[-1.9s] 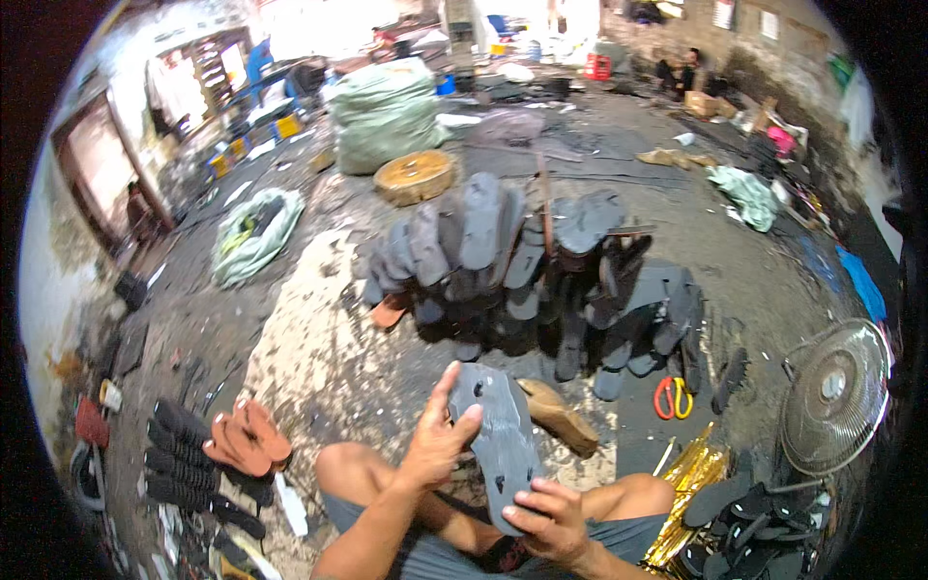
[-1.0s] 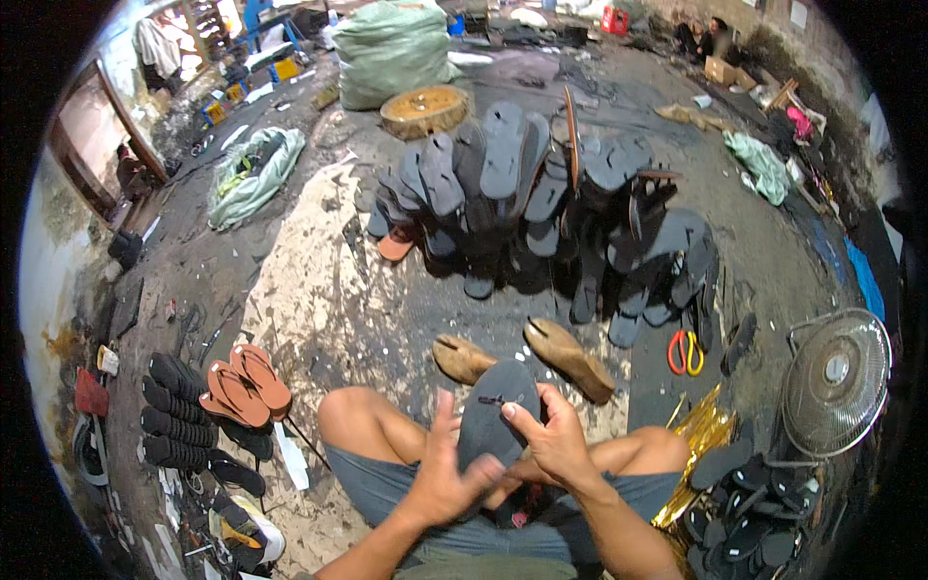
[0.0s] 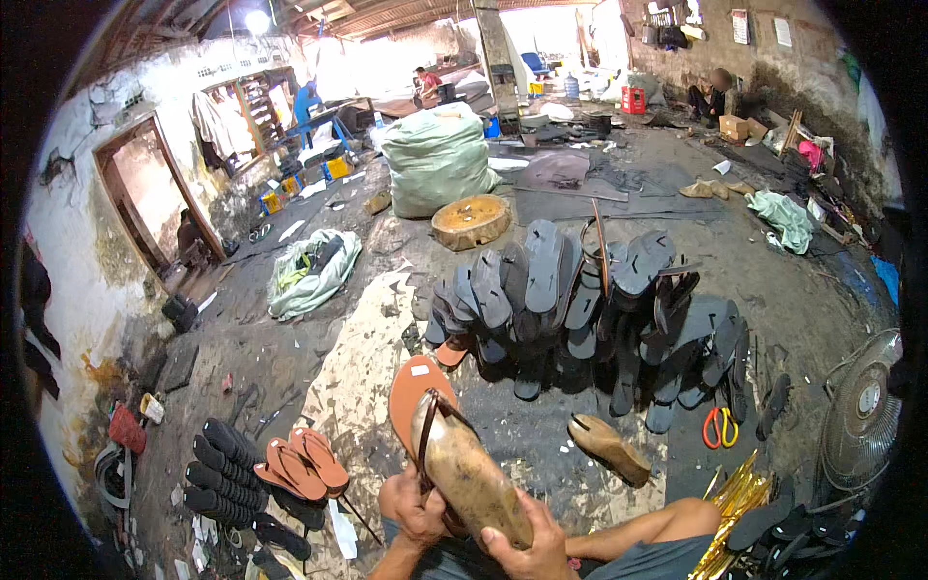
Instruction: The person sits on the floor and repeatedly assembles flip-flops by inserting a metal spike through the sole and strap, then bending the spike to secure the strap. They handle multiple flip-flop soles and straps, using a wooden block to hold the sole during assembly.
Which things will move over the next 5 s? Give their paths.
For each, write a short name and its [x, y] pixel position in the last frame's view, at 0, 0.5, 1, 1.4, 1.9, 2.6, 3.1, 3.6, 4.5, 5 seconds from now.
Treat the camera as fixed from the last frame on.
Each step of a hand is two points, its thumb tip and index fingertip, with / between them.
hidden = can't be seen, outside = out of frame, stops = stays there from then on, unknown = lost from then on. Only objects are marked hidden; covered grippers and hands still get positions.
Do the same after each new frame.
wooden shoe last: [473, 481] [471, 477] [477, 507] [478, 562] [530, 559] [534, 554] [483, 502] [474, 486] [462, 465] [558, 449]
orange flip-flop with dark sole: [429, 428] [447, 456] [485, 495] [505, 547] [505, 537] [506, 532] [522, 475] [505, 448] [342, 453] hidden
left hand: [439, 489]/[428, 457] [390, 412]/[419, 378] [473, 525]/[442, 490] outside/[443, 541] [474, 568]/[489, 543] outside [458, 540]/[452, 459] [509, 504]/[490, 460] [303, 439]/[325, 430] unknown
right hand: [489, 533]/[513, 491] [487, 543]/[518, 502] [502, 579]/[520, 515] outside [579, 490]/[540, 488] [575, 470]/[531, 476] [553, 505]/[500, 504] [534, 524]/[549, 470] [489, 493]/[498, 466] [723, 394]/[732, 395]

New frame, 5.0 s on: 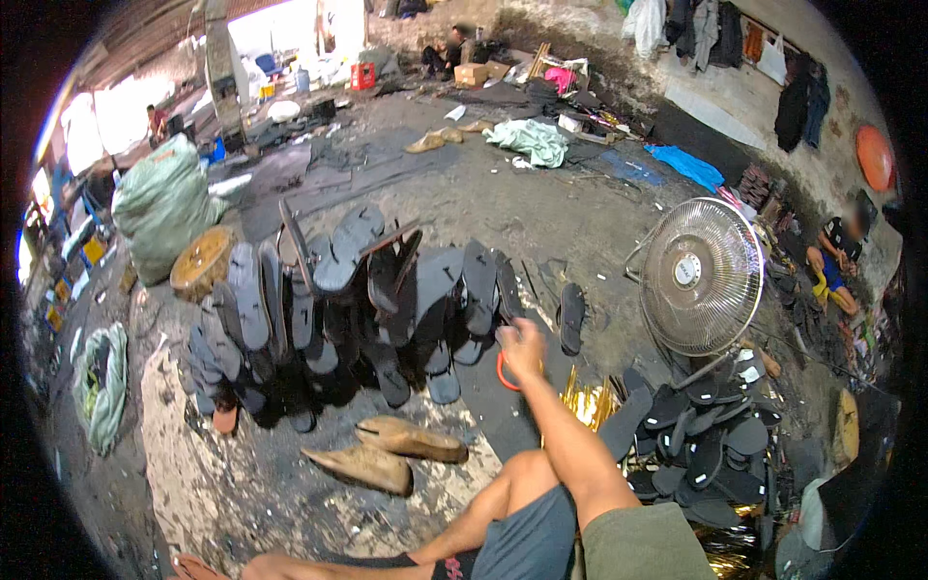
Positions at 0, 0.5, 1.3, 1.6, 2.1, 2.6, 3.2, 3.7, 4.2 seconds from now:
wooden shoe last: [413, 439] [413, 439] [413, 439] [413, 439] [413, 439] [406, 435] [305, 533] [272, 554] [316, 553]
orange flip-flop with dark sole: [571, 318] [571, 304] outside outside outside [290, 535] [243, 500] [230, 557] [276, 539]
right hand: [503, 335]/[515, 330] [555, 327]/[584, 322] [372, 564]/[383, 565] [395, 579]/[404, 571] [380, 565]/[384, 541] [432, 456]/[430, 425] [346, 575]/[347, 535] outside/[338, 559] [306, 540]/[291, 500]

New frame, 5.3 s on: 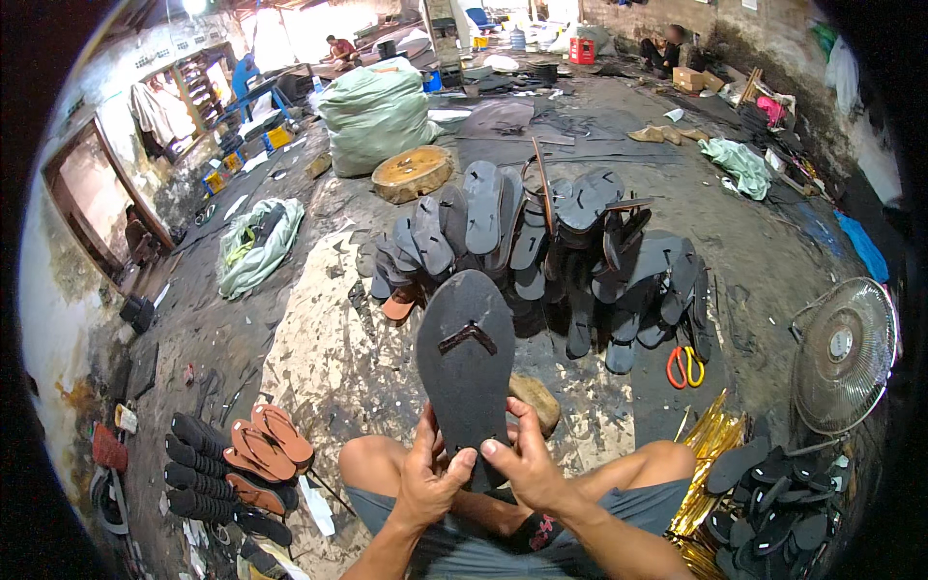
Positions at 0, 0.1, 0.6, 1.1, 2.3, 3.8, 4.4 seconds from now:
wooden shoe last: [535, 403] [535, 403] [535, 403] [535, 403] [535, 403] [498, 412] [416, 449]
wooden shoe last: hidden hidden [401, 407] [465, 404] stops
orange flip-flop with dark sole: [467, 377] [464, 371] [375, 372] hidden [247, 507] stops
orange flip-flop with dark sole: [590, 197] [590, 197] [590, 197] [590, 197] [496, 513] [388, 386] [381, 385]
left hand: [471, 454]/[433, 400] [475, 461]/[431, 399] [356, 409]/[391, 393] [205, 509]/[207, 512] [488, 500]/[486, 482] [377, 404]/[377, 392] [359, 386]/[345, 322]
right hand: [486, 447]/[498, 405] [479, 446]/[500, 401] [427, 449]/[439, 415] [530, 330]/[522, 331] [505, 476]/[497, 460] [523, 452]/[521, 423] [451, 512]/[475, 467]

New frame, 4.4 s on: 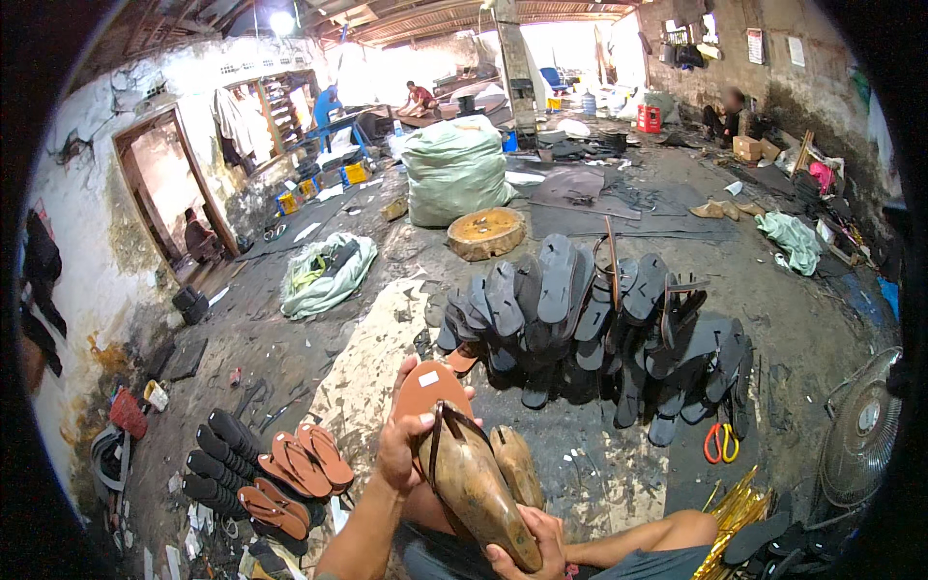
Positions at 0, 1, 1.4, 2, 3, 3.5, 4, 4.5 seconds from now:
wooden shoe last: [478, 486] [531, 490] [521, 461] hidden [467, 447] [545, 455] [571, 436] [571, 436]
orange flip-flop with dark sole: [442, 428] [505, 467] [518, 442] [519, 440] [426, 454] [315, 431] [295, 458] [279, 481]
orange flip-flop with dark sole: [555, 277] [555, 277] [555, 277] [555, 277] [555, 277] [555, 277] [557, 277] [486, 456]
left hand: [434, 425]/[427, 367] [518, 508]/[484, 459] [453, 460]/[514, 409] [525, 508]/[499, 453] [404, 457]/[420, 435] [279, 423]/[279, 418] [320, 467]/[310, 446] [484, 436]/[469, 402]
right hand: [491, 547]/[524, 509] [526, 482]/[529, 458] [563, 516]/[503, 494] [541, 504]/[549, 468] [479, 502]/[500, 470] [548, 491]/[568, 473] [549, 303]/[566, 307] [514, 538]/[518, 521]

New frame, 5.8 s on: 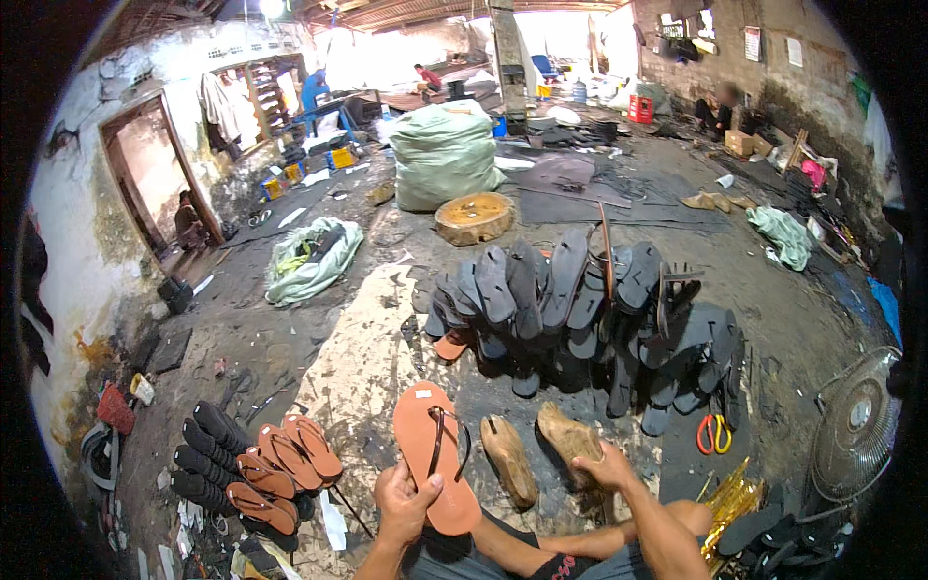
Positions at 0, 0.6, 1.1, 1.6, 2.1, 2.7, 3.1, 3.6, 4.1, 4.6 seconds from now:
wooden shoe last: [571, 442] [501, 482] [479, 502] [497, 495] [496, 486] [500, 549] [492, 540] [483, 545] hidden hidden
orange flip-flop with dark sole: [436, 457] [440, 428] [437, 436] [451, 440] [465, 461] [517, 539] [498, 538] [485, 544] [515, 462] [508, 454]
left hand: [437, 482]/[429, 457] [421, 429]/[418, 391] [426, 421]/[417, 372] [440, 428]/[458, 391] [470, 462]/[473, 431] outside/[461, 536] [423, 575]/[455, 526] [422, 567]/[454, 510] [480, 501]/[484, 461] [523, 540]/[484, 473]
right hand: [577, 463]/[588, 445] [500, 535]/[530, 491] [493, 561]/[527, 517] [515, 559]/[546, 518] [502, 548]/[538, 509] [533, 569]/outside [524, 567]/outside outside [538, 550]/[535, 504] [524, 522]/[541, 493]

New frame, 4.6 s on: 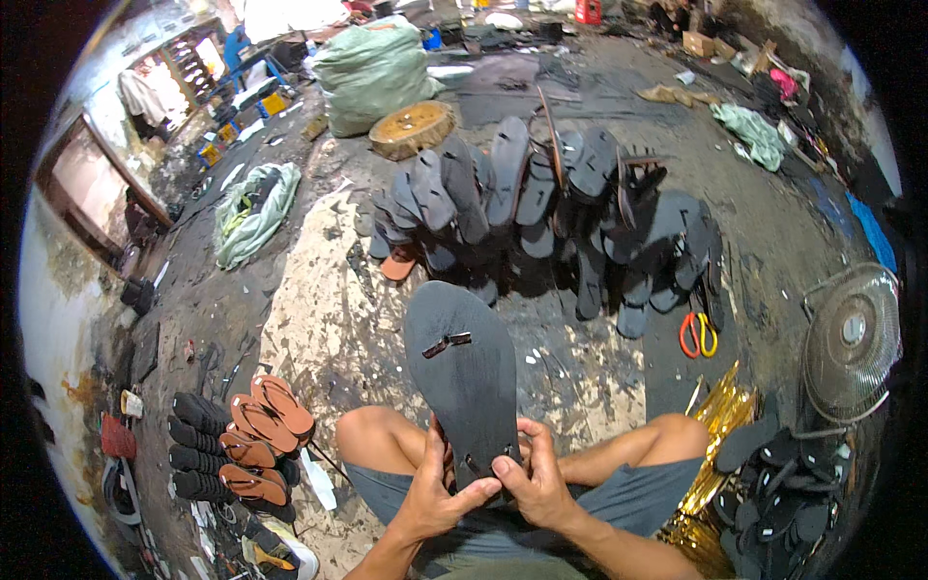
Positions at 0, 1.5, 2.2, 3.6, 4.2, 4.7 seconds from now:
wooden shoe last: hidden [601, 351] [601, 351] [462, 422] [439, 427] [461, 494]
orange flip-flop with dark sole: [464, 380] [259, 481] stops
orange flip-flop with dark sole: [641, 159] [559, 293] [513, 495] [395, 327] [414, 398] [493, 470]
left hand: [494, 482]/[439, 406] [428, 379]/[415, 331] [496, 485]/[498, 473] [400, 389]/[393, 363] [354, 361]/[375, 319] [423, 537]/[420, 473]
right hand: [492, 460]/[509, 421] [564, 393]/[552, 379] [525, 472]/[519, 455] [499, 474]/[519, 423] [471, 486]/[501, 444] [513, 503]/[493, 526]

